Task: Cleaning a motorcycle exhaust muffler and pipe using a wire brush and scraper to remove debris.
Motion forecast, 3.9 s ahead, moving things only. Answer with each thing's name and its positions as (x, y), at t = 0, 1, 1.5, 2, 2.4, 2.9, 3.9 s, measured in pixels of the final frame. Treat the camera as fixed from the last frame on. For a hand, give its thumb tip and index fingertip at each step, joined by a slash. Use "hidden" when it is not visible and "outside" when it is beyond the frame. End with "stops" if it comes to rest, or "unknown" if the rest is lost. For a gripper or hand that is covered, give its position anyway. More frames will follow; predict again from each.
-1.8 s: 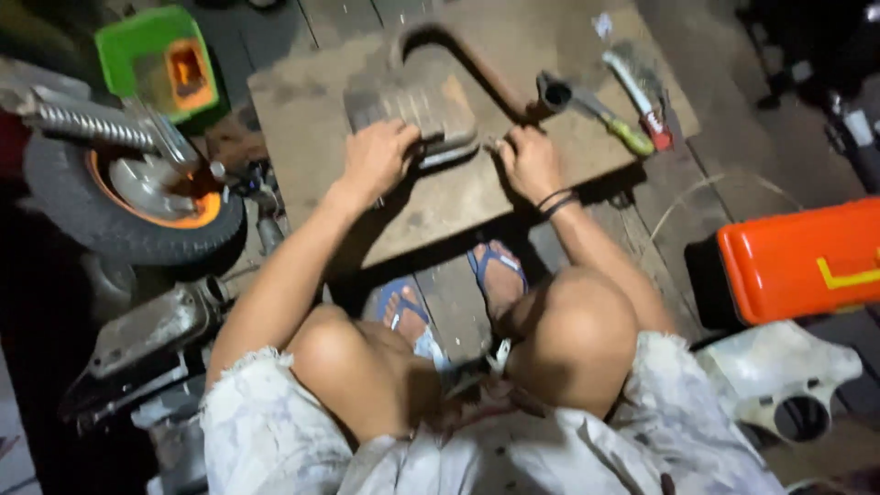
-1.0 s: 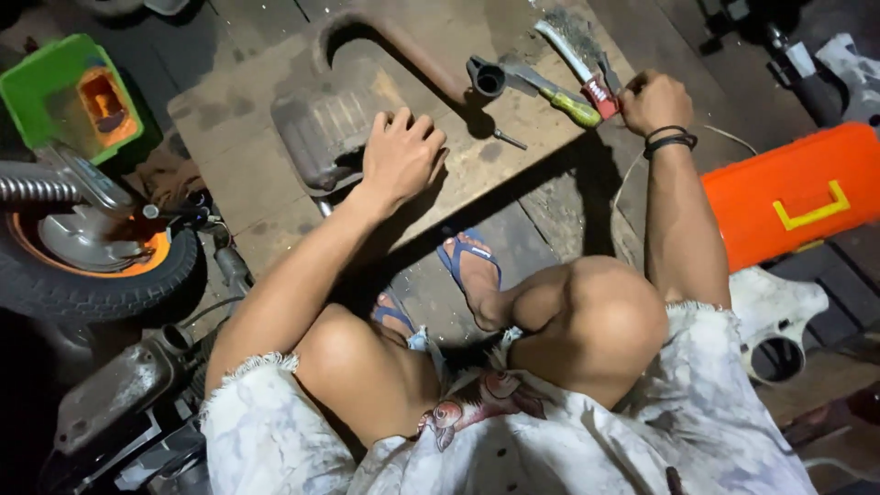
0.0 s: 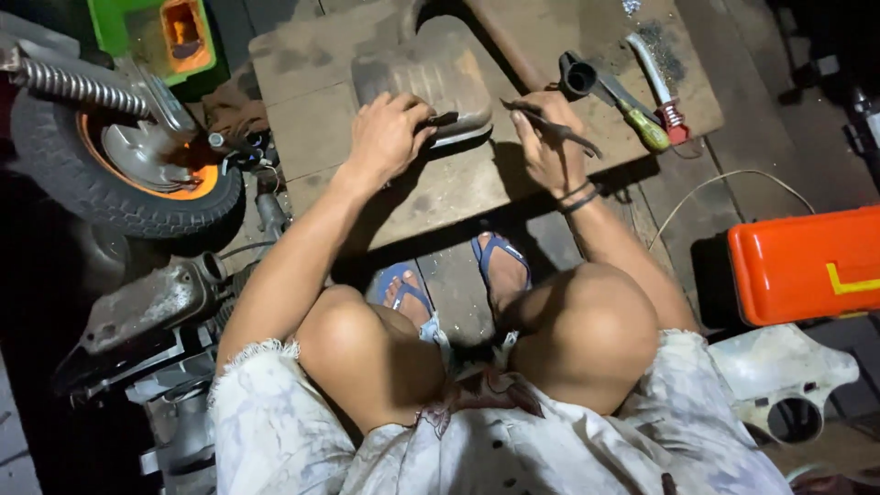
dark flat metal file: (550, 127) (527, 126) (542, 131) (608, 152) (598, 145) (595, 142) (590, 139)
small wire brush with metal shank: (575, 148) (575, 148) (575, 148) (575, 148) (575, 148) (575, 148) (571, 124)
left hand: (429, 128)/(428, 115) (428, 126)/(424, 116) (430, 132)/(425, 121) (340, 131)/(345, 117) (372, 164)/(361, 158) (379, 175)/(356, 169) (395, 197)/(371, 189)
right hand: (517, 114)/(521, 106) (510, 113)/(512, 106) (553, 145)/(560, 137) (632, 167)/(641, 148) (622, 156)/(633, 137) (619, 155)/(628, 139) (591, 139)/(595, 136)

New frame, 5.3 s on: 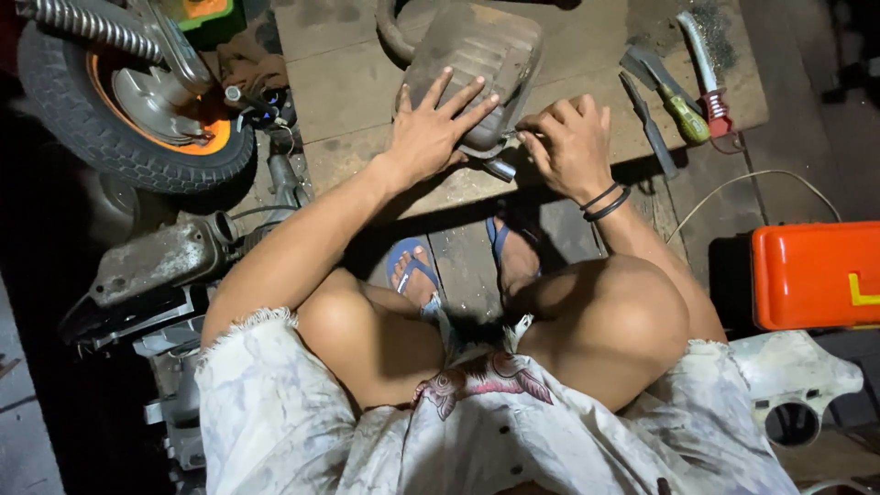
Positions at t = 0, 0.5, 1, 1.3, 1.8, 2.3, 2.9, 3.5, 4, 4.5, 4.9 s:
small wire brush with metal shank: (514, 135) (511, 136) (510, 135) (510, 136) (518, 121) (516, 118) (517, 120) (514, 122) (520, 112) (506, 133) (503, 139)
right hand: (523, 131)/(526, 122) (517, 132)/(521, 123) (517, 131)/(518, 125) (513, 127)/(520, 119) (522, 114)/(531, 115) (522, 118)/(528, 116) (521, 119)/(529, 118) (520, 121)/(529, 120) (530, 112)/(534, 110) (509, 128)/(522, 126) (502, 128)/(512, 118)

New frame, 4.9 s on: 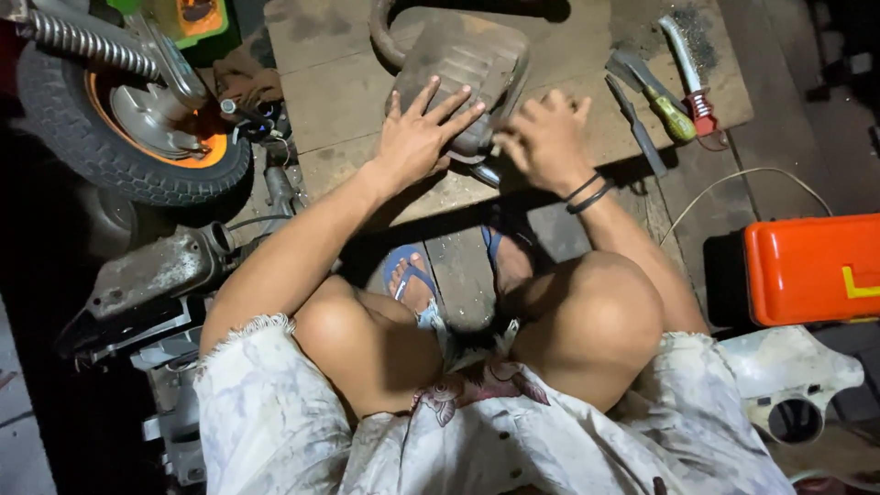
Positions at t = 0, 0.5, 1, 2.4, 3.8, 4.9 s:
dark flat metal file: (637, 125) (637, 125) (637, 125) (637, 125) (637, 125) (562, 126)
small wire brush with metal shank: (495, 146) (510, 125) (513, 122) (513, 125) (581, 100) (609, 134)
right hand: (494, 135)/(504, 125) (525, 129)/(521, 108) (516, 114)/(534, 113) (508, 123)/(517, 119) (588, 104)/(594, 92) (551, 125)/(556, 114)

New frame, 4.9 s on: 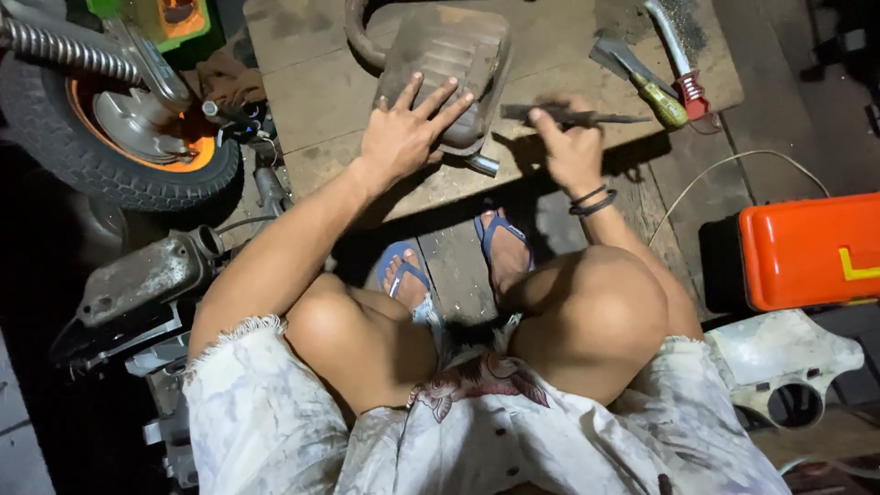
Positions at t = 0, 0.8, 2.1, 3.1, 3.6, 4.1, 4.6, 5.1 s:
dark flat metal file: (550, 115) (542, 128) (553, 131) (545, 154) (556, 159) (544, 157) (612, 102) (618, 90)
left hand: (436, 153)/(468, 93) (434, 152)/(469, 94) (433, 150)/(467, 94) (432, 152)/(466, 93) (432, 153)/(465, 92) (433, 151)/(466, 94) (440, 155)/(437, 84) (450, 158)/(466, 114)
right hand: (539, 115)/(544, 104) (509, 112)/(518, 113) (504, 114)/(513, 119) (507, 132)/(517, 135) (511, 125)/(524, 130) (506, 131)/(520, 136) (624, 105)/(623, 91) (626, 104)/(638, 92)

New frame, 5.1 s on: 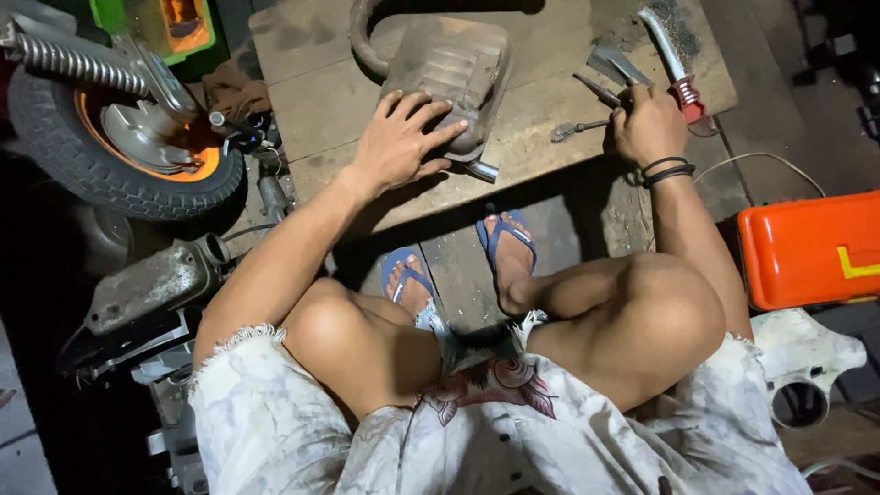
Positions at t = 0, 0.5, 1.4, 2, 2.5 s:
small wire brush with metal shank: (576, 129) (569, 130) (480, 149) (487, 133) (483, 134)
left hand: (447, 164)/(462, 120) (438, 156)/(457, 118) (425, 134)/(452, 112) stops
right hand: (622, 108)/(633, 96) (585, 133)/(595, 115) (497, 143)/(513, 142) (505, 129)/(508, 121) (501, 129)/(504, 114)

